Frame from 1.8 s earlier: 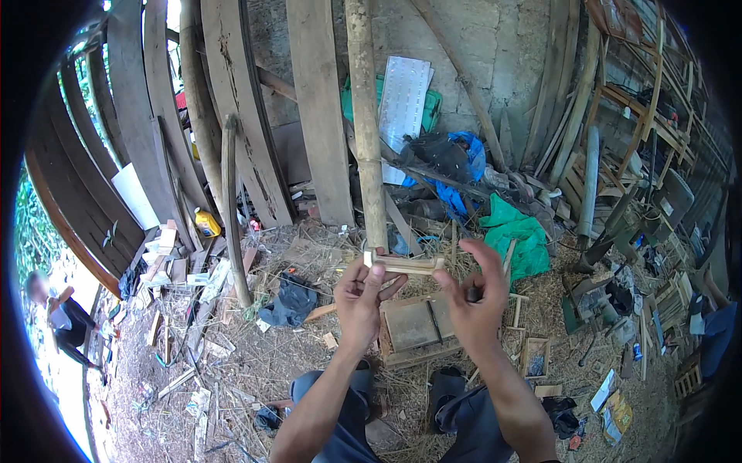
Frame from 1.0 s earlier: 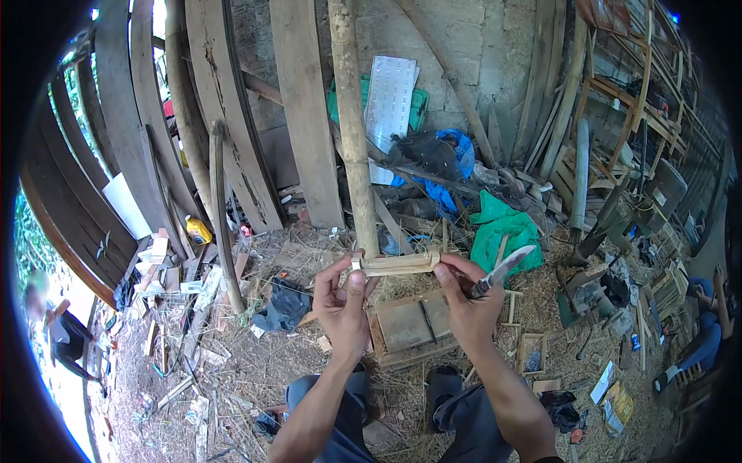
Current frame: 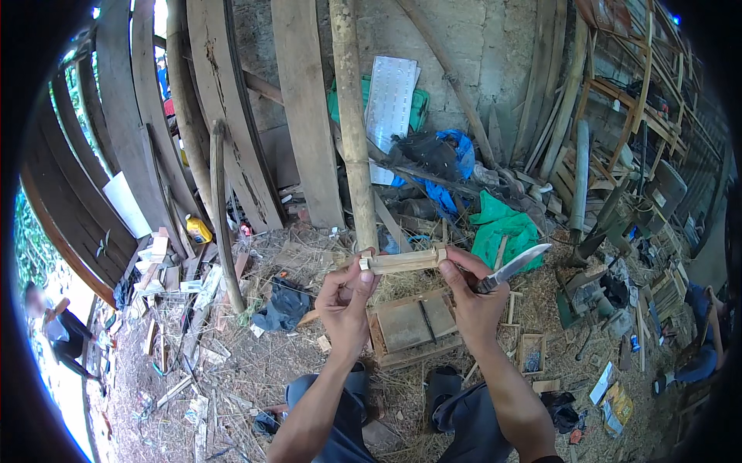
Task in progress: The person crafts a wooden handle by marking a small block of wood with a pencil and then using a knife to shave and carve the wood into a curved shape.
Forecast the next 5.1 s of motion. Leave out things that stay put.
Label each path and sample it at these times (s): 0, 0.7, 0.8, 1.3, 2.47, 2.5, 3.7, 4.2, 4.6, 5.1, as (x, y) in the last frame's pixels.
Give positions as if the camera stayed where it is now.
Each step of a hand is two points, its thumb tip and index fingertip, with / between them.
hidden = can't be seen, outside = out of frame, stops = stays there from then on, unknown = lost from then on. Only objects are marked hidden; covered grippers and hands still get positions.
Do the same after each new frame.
pair of curved wooden handle pieces: (403, 262) (398, 262) (397, 264) (393, 257) (401, 264) (401, 264) (406, 325) stops
knife with dark handle: (509, 269) (496, 276) (485, 284) (496, 262) (492, 257) (492, 257) (427, 294) (421, 282) stops
left hand: (364, 277)/(362, 266) (358, 269)/(363, 271) (356, 266)/(361, 271) (354, 269)/(350, 275) (361, 271)/(362, 268) (360, 270)/(362, 268) (389, 320)/(386, 320) (386, 333)/(389, 316) (388, 329)/(388, 312) (391, 329)/(393, 312)
right hand: (443, 265)/(446, 252) (437, 270)/(440, 260) (433, 273)/(434, 265) (433, 270)/(434, 263) (439, 265)/(443, 248) (438, 265)/(442, 249) (439, 318)/(440, 305) (422, 340)/(417, 331) (425, 329)/(425, 316) (421, 329)/(423, 307)

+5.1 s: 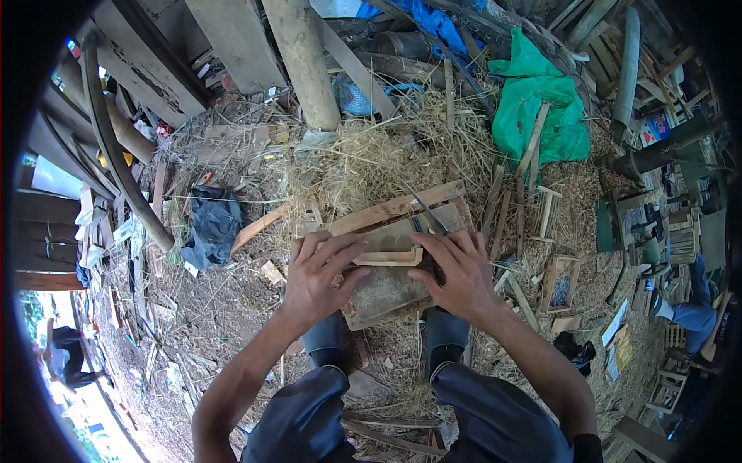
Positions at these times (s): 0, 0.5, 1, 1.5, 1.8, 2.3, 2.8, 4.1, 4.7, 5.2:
left hand: (361, 273)/(361, 245) (372, 271)/(376, 260) (369, 275)/(375, 261) (370, 273)/(373, 264) (371, 272)/(373, 263) (334, 253)/(334, 243) (352, 255)/(346, 249) (358, 276)/(361, 252) (344, 266)/(352, 251) (355, 277)/(353, 259)
right hand: (418, 273)/(421, 234) (413, 270)/(409, 253) (413, 270)/(411, 263) (417, 268)/(418, 247) (415, 269)/(424, 240) (418, 268)/(420, 245) stops

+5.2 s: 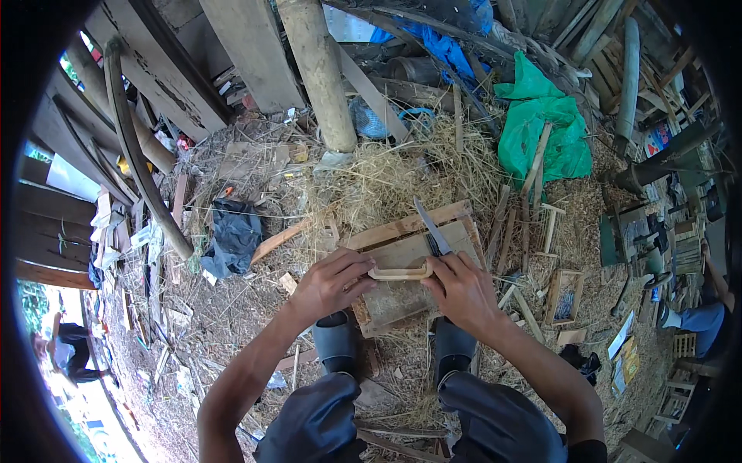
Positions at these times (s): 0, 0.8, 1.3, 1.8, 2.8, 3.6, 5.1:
left hand: (371, 286)/(370, 269) (373, 284)/(371, 272) (374, 282)/(370, 262) (383, 284)/(375, 270) stops
right hand: (429, 282)/(433, 261) (427, 283)/(435, 262) (429, 282)/(435, 264) (427, 281)/(433, 264) (453, 279)/(451, 256) (415, 249)/(410, 245) (415, 267)/(419, 263)

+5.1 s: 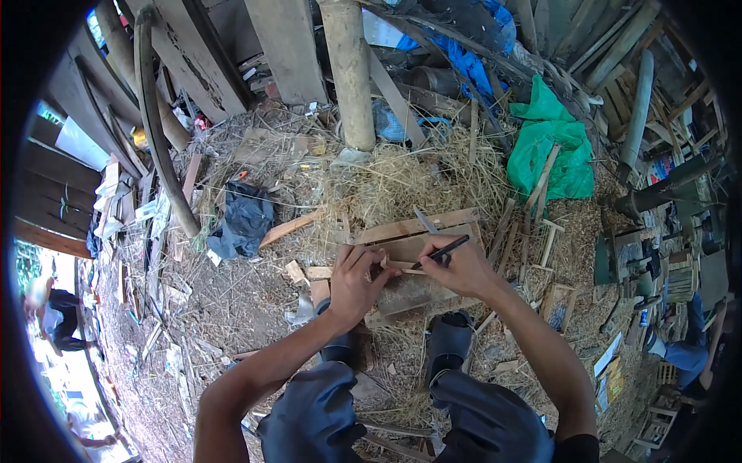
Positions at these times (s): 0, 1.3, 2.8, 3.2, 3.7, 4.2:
black marking pen: (442, 251) (435, 235) (417, 226) (437, 235) (456, 254) (439, 276)
left hand: (393, 273)/(383, 256) (395, 273)/(385, 258) (396, 274)/(385, 258) (395, 273)/(384, 259) (395, 274)/(384, 252) (390, 291)/(390, 266)
right hand: (426, 263)/(429, 260) (434, 254)/(440, 248) (401, 240)/(406, 237) (426, 257)/(430, 253) (452, 262)/(453, 248) (444, 294)/(449, 275)

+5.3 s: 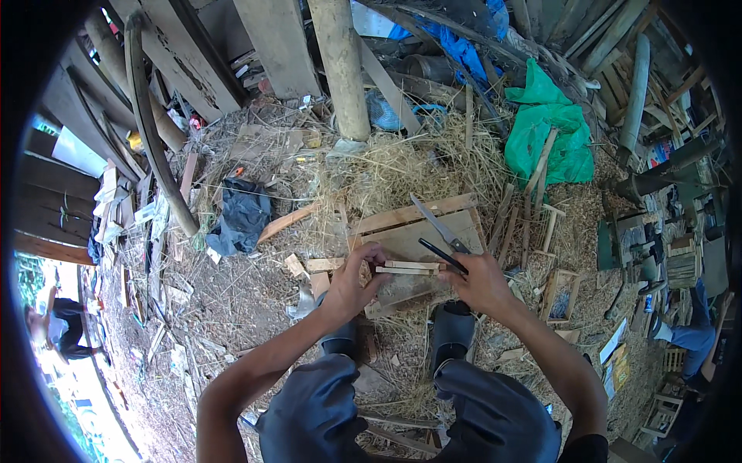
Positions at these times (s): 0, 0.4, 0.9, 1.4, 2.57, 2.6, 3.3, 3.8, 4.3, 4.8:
right hand: (443, 277)/(450, 270) (444, 280)/(448, 270) (444, 272)/(449, 264) (449, 268)/(453, 259) (446, 266)/(452, 252) stops

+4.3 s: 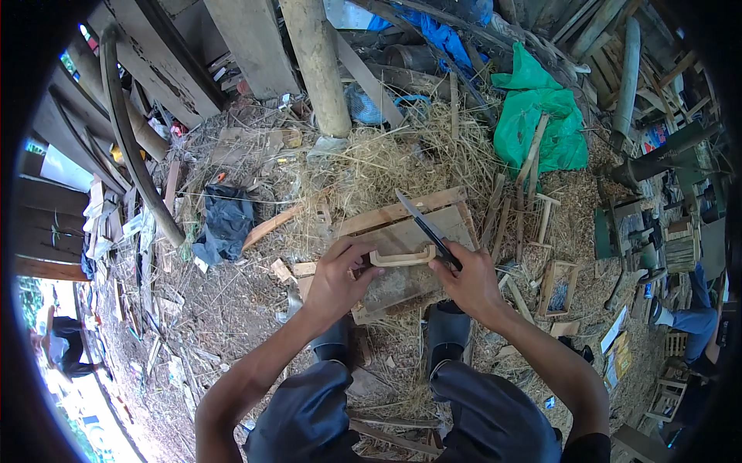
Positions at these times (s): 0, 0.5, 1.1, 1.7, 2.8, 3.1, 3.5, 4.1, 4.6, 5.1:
pair of curved wooden handle pieces: (402, 259) (402, 260) (403, 260) (389, 259) (384, 261) (403, 258) (404, 256) (404, 265) (397, 259) (409, 255)
knife with dark handle: (422, 219) (422, 219) (422, 219) (422, 219) (422, 219) (422, 219) (422, 219) (422, 219) (422, 219) (438, 236)
black marking pen: (438, 244) (437, 244) (439, 244) (431, 243) (416, 242) (449, 238) (476, 218) (431, 249) (434, 245) (445, 218)
left hand: (380, 273)/(375, 249) (382, 272)/(375, 247) (382, 269)/(368, 259) (377, 267)/(370, 255) (374, 270)/(369, 257) (383, 269)/(370, 253) (381, 265)/(367, 249) (380, 255)/(374, 235) (382, 267)/(387, 247) (397, 267)/(398, 249)
right hand: (437, 266)/(441, 247) (436, 266)/(440, 248) (437, 266)/(442, 248) (405, 249)/(396, 245) (398, 256)/(400, 251) (435, 252)/(438, 248) (464, 222)/(465, 216) (431, 274)/(430, 256) (450, 266)/(448, 248) (453, 253)/(453, 237)

